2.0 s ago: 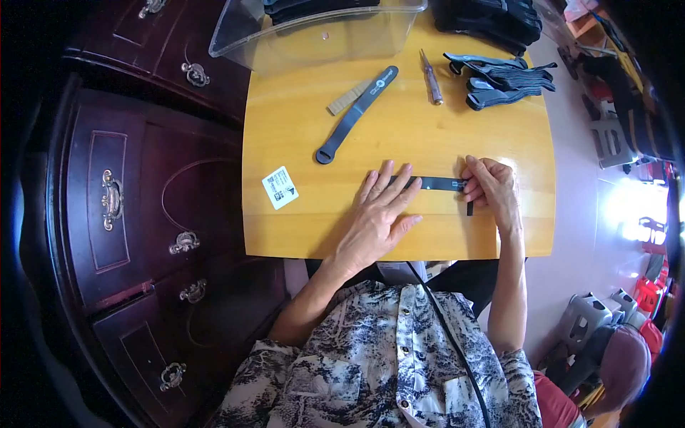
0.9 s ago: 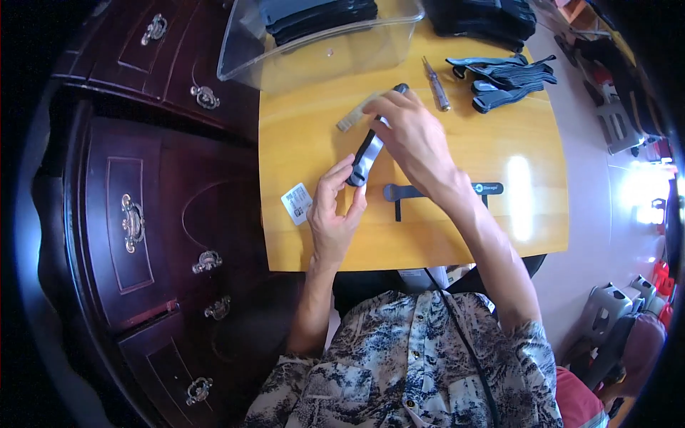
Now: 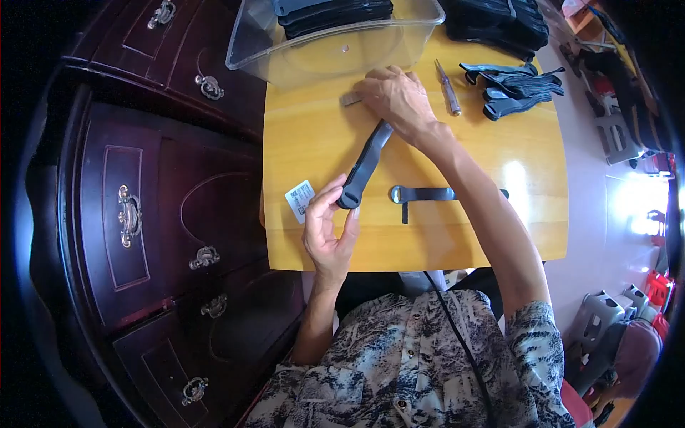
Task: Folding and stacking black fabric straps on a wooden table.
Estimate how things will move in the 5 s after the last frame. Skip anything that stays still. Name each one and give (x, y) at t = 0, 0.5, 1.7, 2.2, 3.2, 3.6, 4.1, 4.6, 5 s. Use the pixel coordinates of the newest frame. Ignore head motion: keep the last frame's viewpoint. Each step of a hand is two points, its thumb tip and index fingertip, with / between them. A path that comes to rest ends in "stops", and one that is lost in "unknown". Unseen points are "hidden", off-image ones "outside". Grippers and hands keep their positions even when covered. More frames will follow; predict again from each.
stack of black fabric straps: (376, 143) (388, 153) (437, 163) (441, 166) (444, 170) (433, 166) (425, 161) (407, 158) (400, 153)
left hand: (358, 209)/(339, 189) (384, 205)/(372, 176) (428, 223)/(446, 197) (430, 226)/(445, 201) (433, 235)/(432, 205) (422, 227)/(413, 200) (398, 214)/(397, 201) (398, 211)/(398, 201) (400, 206)/(396, 197)
right hand: (371, 101)/(365, 96) (404, 204)/(404, 192) (453, 224)/(452, 216) (457, 224)/(455, 216) (449, 229)/(451, 226) (438, 225)/(436, 221) (412, 217)/(419, 213) (413, 215)/(420, 209) (411, 211)/(421, 207)

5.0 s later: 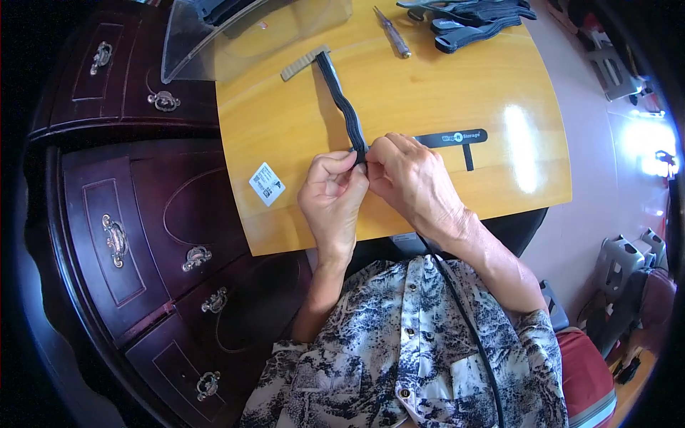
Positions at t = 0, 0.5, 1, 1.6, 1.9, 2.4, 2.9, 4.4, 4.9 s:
stack of black fabric straps: (346, 109) (347, 110) (343, 115) (384, 110) (389, 117) (363, 103) (368, 109) (294, 101) (294, 101)
black fabric strap with logo: hidden hidden hidden (385, 131) (386, 123) (360, 115) (363, 123) (422, 162) (414, 191)
left hand: (361, 167)/(353, 159) (359, 167)/(348, 161) (364, 170)/(349, 160) (368, 176)/(357, 164) (359, 162)/(356, 149) (342, 174)/(331, 147) (340, 173)/(345, 151) (344, 142)/(347, 126) (360, 194)/(365, 186)
right hand: (373, 171)/(381, 164) (373, 163)/(385, 157) (378, 169)/(379, 153) (401, 138)/(406, 134) (381, 152)/(385, 148) (347, 202)/(346, 116) (360, 168)/(353, 144) (418, 186)/(390, 151) (453, 194)/(462, 186)

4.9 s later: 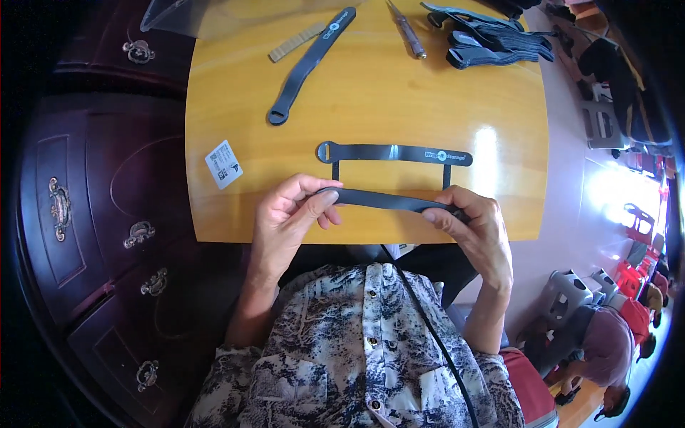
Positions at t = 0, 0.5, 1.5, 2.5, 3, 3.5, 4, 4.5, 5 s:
black fabric strap with logo: (389, 201) (384, 185) (377, 185) (377, 186) (379, 184) (378, 181) (383, 181) stops
left hand: (331, 194)/(336, 186) (315, 182)/(320, 175) (301, 190)/(299, 179) (307, 192)/(299, 184) (309, 189)/(300, 183) (310, 185)/(300, 177) (315, 185)/(311, 182) (308, 189)/(306, 180) (307, 184)/(305, 182)
right hand: (428, 212)/(437, 205) (456, 192)/(454, 192) (459, 191)/(463, 198) (472, 187)/(470, 198) (473, 183)/(471, 197) (472, 181)/(472, 197) (471, 186)/(472, 200) (461, 184)/(465, 194) (457, 183)/(464, 194)

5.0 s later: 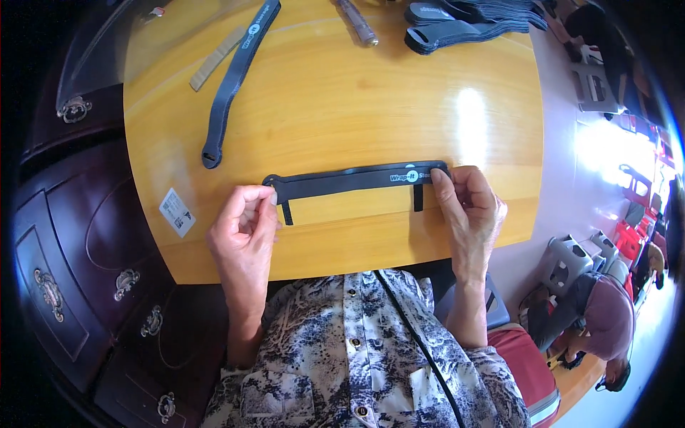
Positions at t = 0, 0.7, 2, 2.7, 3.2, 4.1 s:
stack of black fabric straps: (236, 75) (236, 75) (236, 75) (236, 75) (236, 75) (258, 88)
black fabric strap with logo: (356, 181) (356, 179) (366, 160) (369, 152) stops
left hand: (272, 196)/(270, 195) (272, 194)/(271, 194) (280, 172)/(277, 154) (367, 209)/(367, 151) (253, 156)/(222, 129) (256, 161)/(215, 135)
right hand: (437, 174)/(446, 185) (436, 172)/(448, 184) (462, 158)/(467, 165) (445, 130)/(450, 137) (320, 161)/(349, 163) (279, 168)/(291, 154)

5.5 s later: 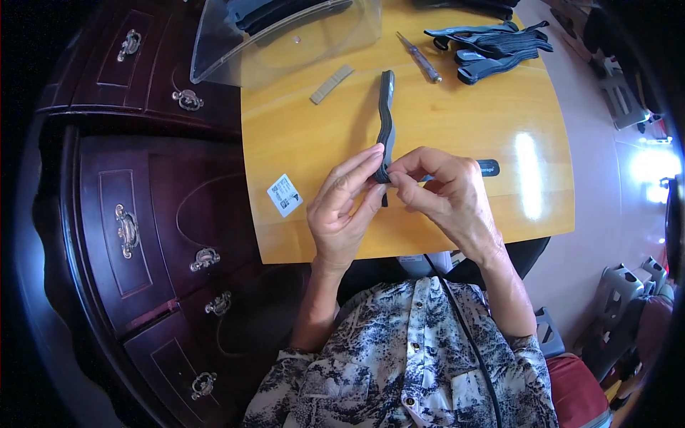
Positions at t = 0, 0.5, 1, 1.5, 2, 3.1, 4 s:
stack of black fabric straps: (386, 123) (376, 121) (377, 126) (390, 124) (373, 117) (387, 124) (380, 161)
black fabric strap with logo: hidden hidden hidden hidden hidden (386, 143) (379, 165)
left hand: (383, 186)/(377, 153) (383, 189)/(391, 162) (387, 189)/(377, 163) (371, 180)/(365, 159) (366, 174)/(359, 153) (364, 167)/(357, 164) (373, 183)/(388, 180)
right hand: (400, 180)/(401, 176) (399, 186)/(414, 181) (395, 187)/(408, 186) (380, 184)/(396, 181) (380, 180)/(389, 176) (412, 122)/(408, 126) (380, 163)/(381, 154)

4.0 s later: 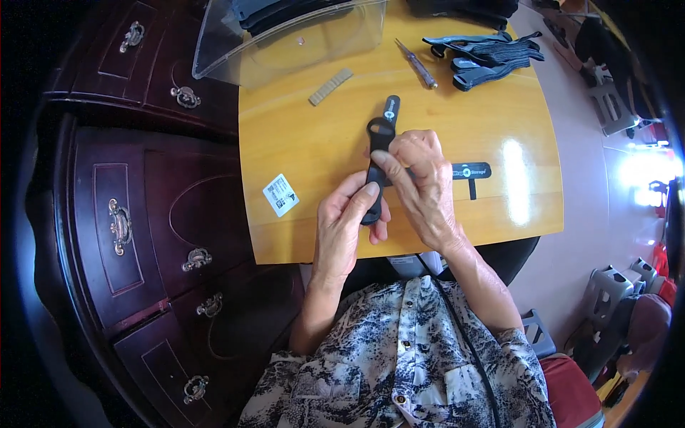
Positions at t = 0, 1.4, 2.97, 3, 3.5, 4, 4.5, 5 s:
stack of black fabric straps: (380, 160) (328, 126) stops
black fabric strap with logo: (378, 166) (430, 203) (418, 190) stops
left hand: (372, 183)/(386, 180) (397, 198)/(394, 183) (356, 199)/(355, 192) stops
right hand: (379, 164)/(380, 155) (421, 213)/(411, 182) (492, 183)/(487, 187) (490, 184)/(484, 189) (489, 182)/(488, 193) stops

